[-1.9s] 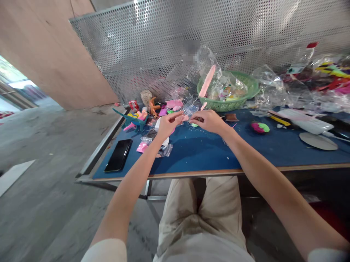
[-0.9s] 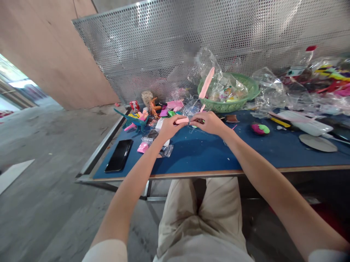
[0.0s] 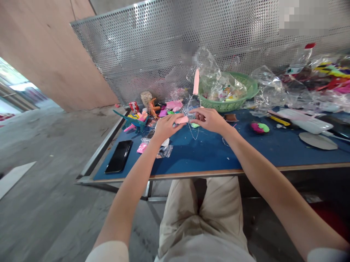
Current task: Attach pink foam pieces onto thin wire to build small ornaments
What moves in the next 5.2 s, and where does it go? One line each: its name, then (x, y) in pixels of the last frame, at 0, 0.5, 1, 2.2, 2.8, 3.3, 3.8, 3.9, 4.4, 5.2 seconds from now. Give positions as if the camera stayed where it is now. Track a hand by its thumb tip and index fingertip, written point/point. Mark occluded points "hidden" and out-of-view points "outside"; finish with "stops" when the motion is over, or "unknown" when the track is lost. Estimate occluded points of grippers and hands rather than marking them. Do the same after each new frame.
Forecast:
wire frame with pink foam tips: (191, 112) (192, 115) (190, 116) (196, 112) (195, 112) (195, 111) (195, 110) (195, 110) (195, 106) (193, 108)
left hand: (184, 123)/(183, 116) (189, 127)/(190, 123) (187, 130)/(189, 128) (182, 121)/(181, 114) (181, 121)/(181, 113) (180, 120)/(181, 112) (179, 115)/(180, 114) (178, 113)/(179, 113) (175, 111)/(175, 109) (179, 115)/(179, 111)

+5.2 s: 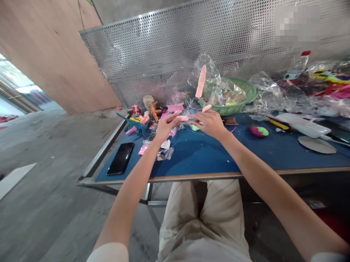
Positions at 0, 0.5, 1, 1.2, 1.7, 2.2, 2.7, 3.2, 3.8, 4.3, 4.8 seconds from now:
wire frame with pink foam tips: (194, 111) (194, 112) (195, 115) (196, 118) (196, 121) (198, 121) (198, 130) stops
small pink foam piece: hidden hidden hidden hidden hidden hidden (164, 131) (166, 130) (172, 118) (170, 118) (186, 125)
left hand: (181, 118)/(180, 115) (184, 124)/(183, 115) (183, 127)/(185, 118) (182, 126)/(189, 120) (183, 128)/(192, 123) (179, 126)/(187, 121) (166, 124)/(166, 124) (167, 129)/(166, 129) (176, 118)/(174, 118) (173, 118)/(174, 117) (188, 123)/(191, 126)
right hand: (190, 121)/(188, 117) (190, 122)/(189, 116) (191, 122)/(191, 118) (192, 121)/(191, 118) (194, 120)/(190, 121) (194, 121)/(192, 121) (193, 131)/(194, 129) (198, 114)/(203, 123) (199, 115)/(199, 114) (197, 119)/(196, 122) (196, 116)/(194, 120)

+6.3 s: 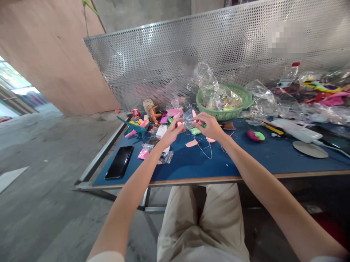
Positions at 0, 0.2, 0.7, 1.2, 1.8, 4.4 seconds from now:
small pink foam piece: (180, 124) (185, 126) (185, 133) (220, 105) (202, 116) (189, 127)
left hand: (184, 123)/(184, 122) (189, 127)/(191, 124) (189, 133)/(191, 135) (168, 117)/(172, 118) (163, 122)/(164, 123) (184, 119)/(184, 127)
right hand: (193, 123)/(190, 121) (189, 130)/(184, 121) (187, 134)/(180, 131) (218, 104)/(212, 98) (197, 116)/(197, 113) (189, 128)/(187, 126)

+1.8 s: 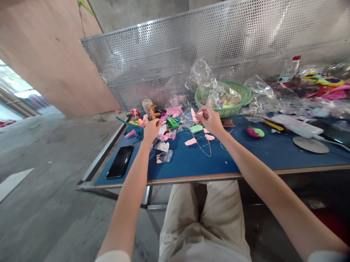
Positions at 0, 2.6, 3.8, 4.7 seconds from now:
small pink foam piece: (200, 114) (188, 125) (185, 132) (187, 129)
left hand: (162, 121)/(163, 122) (182, 118)/(183, 125) (186, 130)/(188, 132) (190, 125)/(191, 126)
right hand: (195, 114)/(195, 111) (188, 126)/(186, 125) (195, 123)/(193, 126) (194, 119)/(191, 122)

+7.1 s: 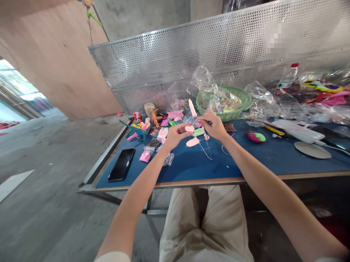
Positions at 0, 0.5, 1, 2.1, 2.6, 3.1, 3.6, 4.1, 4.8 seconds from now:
right hand: (198, 119)/(194, 123) (198, 120)/(194, 123) (197, 120)/(193, 124) (196, 123)/(192, 125) (196, 123)/(189, 124) (195, 124)/(192, 126) (191, 133)/(189, 131) stops

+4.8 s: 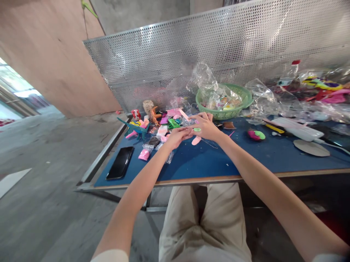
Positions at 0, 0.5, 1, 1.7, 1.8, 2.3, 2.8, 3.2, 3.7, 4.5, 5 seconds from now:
small pink foam piece: (189, 131) (189, 132) (190, 136) (188, 131) (188, 130) (187, 130) (178, 123) (163, 124) (162, 130) (172, 118) (178, 125)
left hand: (191, 130)/(192, 129) (191, 129)/(192, 128) (195, 132)/(194, 131) (194, 130)/(193, 130) (194, 130)/(194, 129) (192, 129)/(192, 128) (180, 124)/(180, 123) (166, 123)/(164, 124) (164, 129)/(164, 130) (176, 122)/(174, 114) (186, 125)/(187, 120)
right hand: (190, 131)/(187, 130) (190, 131)/(186, 128) (195, 124)/(190, 123) (194, 122)/(190, 125) (194, 122)/(190, 125) (196, 121)/(192, 123) (198, 118)/(195, 121) (197, 119)/(194, 123) (196, 121)/(194, 124) (193, 122)/(191, 118) (183, 130)/(177, 123)

